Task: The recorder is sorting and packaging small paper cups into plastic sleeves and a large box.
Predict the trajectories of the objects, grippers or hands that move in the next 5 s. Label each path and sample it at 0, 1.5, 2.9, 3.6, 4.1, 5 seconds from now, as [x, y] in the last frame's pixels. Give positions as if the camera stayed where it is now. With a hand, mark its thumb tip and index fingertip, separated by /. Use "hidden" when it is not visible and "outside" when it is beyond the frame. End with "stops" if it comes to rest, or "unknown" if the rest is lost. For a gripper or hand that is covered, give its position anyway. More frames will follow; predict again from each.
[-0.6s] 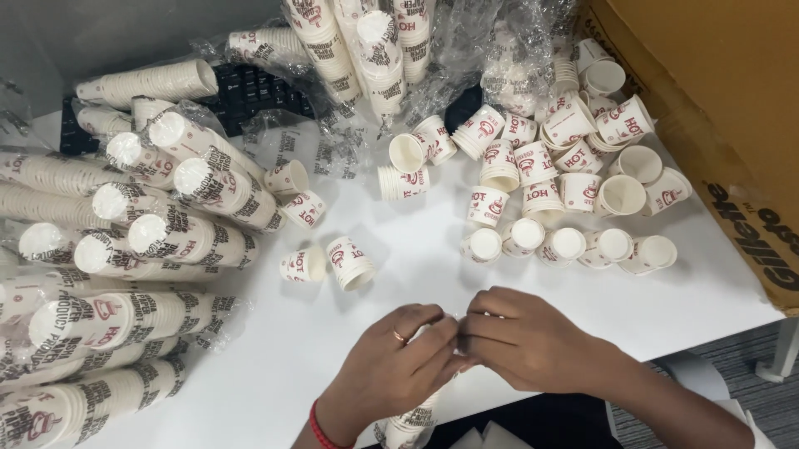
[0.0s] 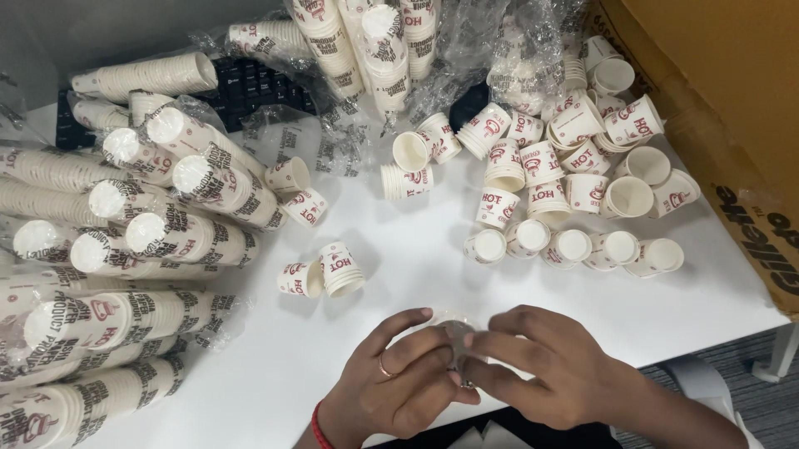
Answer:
plastic-sleeved stack of paper cups: [449, 352] [150, 412] [174, 293] stops
short stack of paper cups: [341, 268] [341, 268] [422, 239] [432, 262] [439, 272] [435, 274]
small white paper cup with red print: [300, 278] [300, 278] hidden [389, 253] [392, 254] hidden
short stack of paper cups: [503, 165] [503, 165] [503, 165] [488, 169] [476, 157] [445, 268]
left hand: [487, 388]/[446, 379] [267, 363]/[155, 404] [435, 272]/[446, 239] [442, 287]/[443, 249] [447, 297]/[438, 249] [426, 301]/[417, 234]
right hand: [476, 370]/[470, 356] [384, 391]/[371, 343] [479, 299]/[467, 282] [491, 173]/[493, 152] [458, 170]/[474, 140] [438, 296]/[443, 264]

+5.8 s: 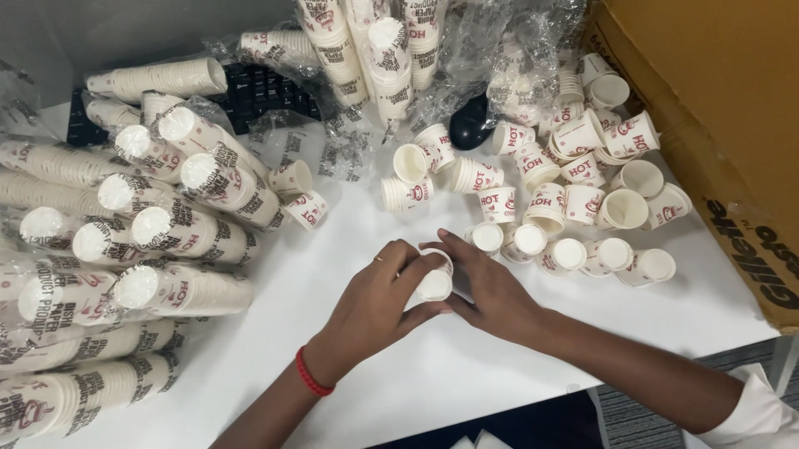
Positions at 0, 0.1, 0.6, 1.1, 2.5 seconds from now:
short stack of paper cups: [438, 262] [438, 261] [443, 271] [448, 281] [443, 284]
small white paper cup with red print: [432, 284] [436, 283] [437, 279] [449, 277] [443, 283]
short stack of paper cups: [474, 176] [474, 176] [474, 176] [472, 179] [408, 272]
short stack of paper cups: [407, 192] [407, 192] [407, 192] [407, 192] [412, 264]
left hand: [449, 313]/[441, 260] [454, 306]/[441, 255] [456, 305]/[439, 261] [412, 258]/[407, 222] [426, 285]/[388, 238]
right hand: [439, 301]/[442, 232] [442, 304]/[443, 227] [481, 222]/[479, 196] [481, 196]/[491, 165] [442, 314]/[442, 261]

